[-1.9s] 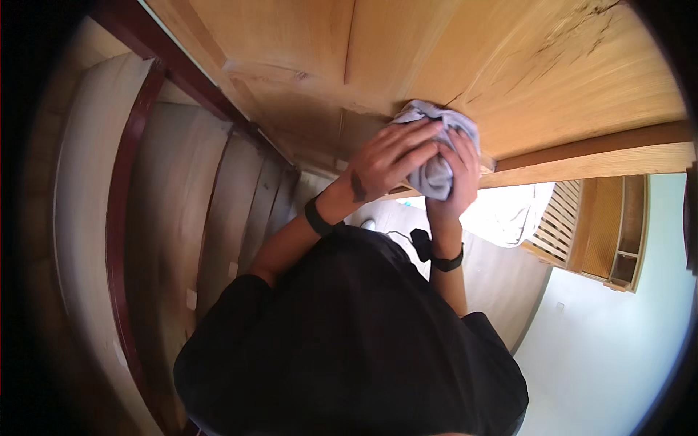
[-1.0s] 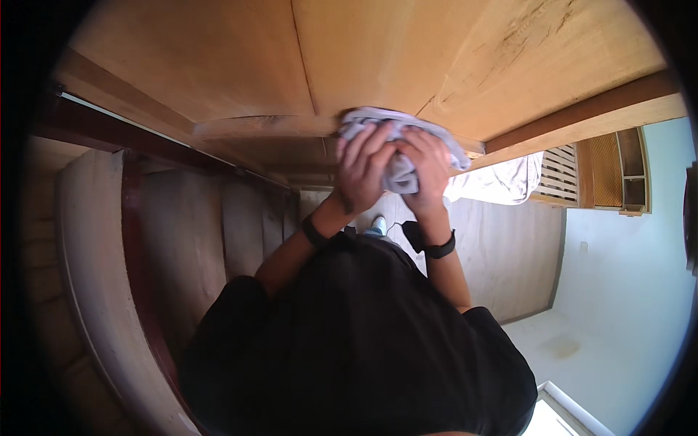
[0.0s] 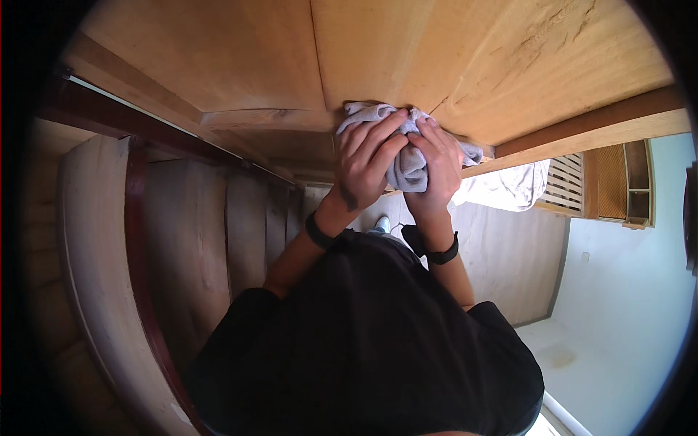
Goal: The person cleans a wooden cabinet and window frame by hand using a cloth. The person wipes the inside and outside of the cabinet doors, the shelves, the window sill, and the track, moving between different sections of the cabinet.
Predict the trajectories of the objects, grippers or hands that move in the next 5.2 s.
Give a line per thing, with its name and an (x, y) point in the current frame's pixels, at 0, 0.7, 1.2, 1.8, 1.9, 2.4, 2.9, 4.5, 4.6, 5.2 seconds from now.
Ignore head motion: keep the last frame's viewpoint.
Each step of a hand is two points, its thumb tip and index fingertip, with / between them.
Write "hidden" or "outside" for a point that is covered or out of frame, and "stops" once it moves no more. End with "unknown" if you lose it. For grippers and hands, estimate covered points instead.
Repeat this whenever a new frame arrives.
light gray cloth: (407, 142) (429, 118) (418, 138) (440, 126) (429, 138) (440, 118) (410, 139) (420, 160) (418, 160) (376, 168)
left hand: (397, 150)/(402, 137) (423, 137)/(432, 123) (396, 151)/(409, 134) (428, 135)/(438, 122) (412, 150)/(422, 135) (425, 130)/(432, 119) (397, 150)/(397, 138) (404, 173)/(411, 164) (402, 173)/(410, 164) (359, 178)/(370, 167)
right hand: (403, 147)/(412, 134) (430, 135)/(442, 127) (412, 147)/(423, 133) (438, 132)/(451, 123) (426, 145)/(437, 136) (442, 129)/(451, 122) (404, 150)/(414, 140) (417, 174)/(421, 162) (416, 174)/(419, 162) (386, 181)/(378, 166)

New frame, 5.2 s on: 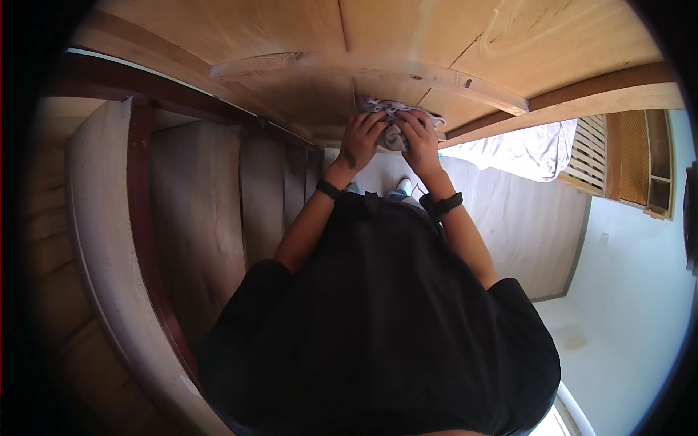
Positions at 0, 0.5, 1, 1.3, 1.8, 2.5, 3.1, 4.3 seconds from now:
light gray cloth: (395, 122) (398, 134) (425, 140) (405, 135) (357, 130) (301, 129) (400, 135) (422, 140)
left hand: (376, 133)/(388, 122) (379, 143)/(390, 133) (411, 147)/(422, 138) (387, 145)/(400, 133) (344, 143)/(355, 128) (295, 141)/(294, 126) (380, 147)/(391, 136) (403, 147)/(416, 139)
right hand: (406, 136)/(397, 120) (409, 148)/(398, 132) (437, 157)/(429, 139) (419, 150)/(409, 133) (368, 135)/(359, 126) (315, 133)/(301, 124) (416, 149)/(404, 132) (432, 154)/(426, 136)

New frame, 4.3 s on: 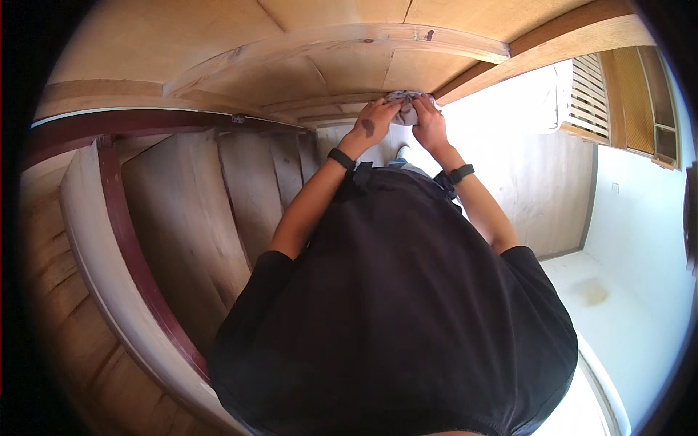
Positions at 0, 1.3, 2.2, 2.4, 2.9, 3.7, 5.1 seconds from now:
light gray cloth: (407, 107) (413, 111) (407, 108) (397, 110) (341, 111) (389, 109) (349, 114)
left hand: (388, 117)/(400, 106) (391, 119)/(402, 111) (391, 115)/(402, 105) (382, 119)/(392, 105) (325, 122)/(329, 110) (365, 123)/(378, 110) (335, 126)/(342, 108)
right hand: (420, 119)/(410, 101) (427, 123)/(419, 110) (424, 117)/(413, 102) (412, 119)/(400, 104) (369, 116)/(353, 103) (413, 117)/(402, 104) (367, 121)/(354, 110)

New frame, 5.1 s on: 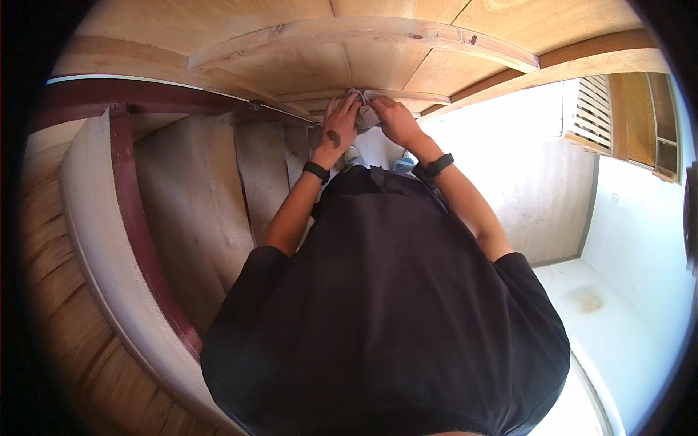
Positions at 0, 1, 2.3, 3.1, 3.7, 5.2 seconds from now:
light gray cloth: (365, 109) (385, 105) (323, 102) (374, 97) (308, 145) (241, 207)
left hand: (350, 120)/(359, 102) (371, 117)/(380, 101) (315, 108)/(304, 96) (381, 111)/(368, 93) (309, 162)/(294, 154) (266, 229)/(235, 232)
right hand: (383, 117)/(372, 105) (395, 117)/(387, 104) (335, 108)/(321, 96) (391, 104)/(374, 91) (327, 131)/(298, 135) (264, 210)/(234, 227)

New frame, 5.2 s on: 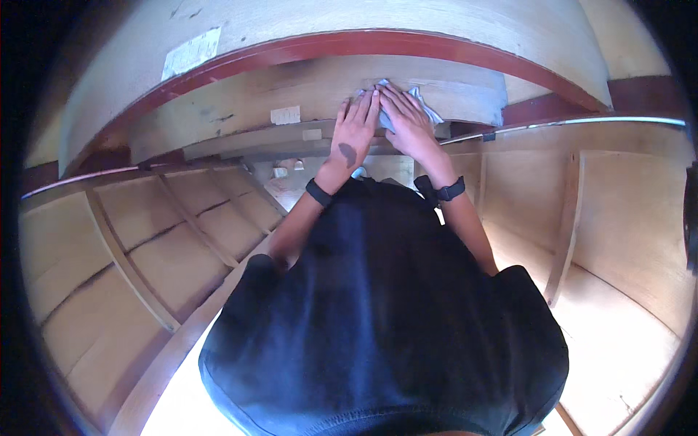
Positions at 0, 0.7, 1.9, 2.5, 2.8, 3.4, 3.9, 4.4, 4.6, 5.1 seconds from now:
light gray cloth: (401, 106) (416, 109) (320, 105) (383, 105) (399, 104) (330, 106) (404, 106) (317, 104) (348, 104) (371, 108)
left hand: (366, 126)/(375, 92) (385, 121)/(395, 98) (295, 148)/(298, 107) (365, 119)/(369, 88) (380, 118)/(388, 90) (307, 129)/(305, 96) (388, 122)/(398, 93) (298, 126)/(297, 97) (333, 124)/(336, 94) (357, 124)/(364, 94)
right hand: (389, 127)/(378, 91) (407, 131)/(418, 109) (314, 138)/(303, 99) (369, 135)/(371, 96) (386, 125)/(394, 88) (321, 134)/(312, 97) (393, 126)/(400, 92) (310, 127)/(302, 98) (343, 128)/(339, 96) (362, 124)/(367, 94)

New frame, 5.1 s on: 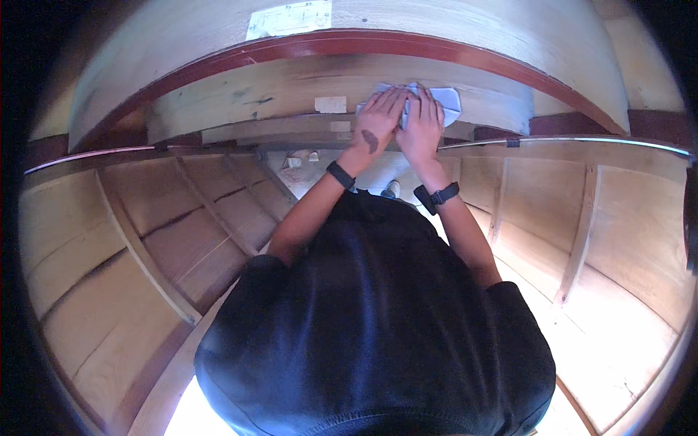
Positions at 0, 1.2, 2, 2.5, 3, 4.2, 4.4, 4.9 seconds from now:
light gray cloth: (410, 107) (413, 107) (414, 107) (408, 107) (342, 105) (369, 102) (429, 110) (358, 107)
left hand: (395, 121)/(405, 93) (399, 120)/(408, 93) (398, 122)/(409, 93) (389, 120)/(401, 95) (326, 127)/(329, 98) (348, 123)/(358, 96) (403, 123)/(420, 99) (337, 126)/(343, 98)
right hand: (400, 121)/(408, 93) (403, 119)/(412, 92) (412, 124)/(416, 98) (400, 120)/(405, 96) (343, 126)/(337, 102) (370, 127)/(365, 99) (418, 130)/(420, 102) (350, 129)/(350, 98)

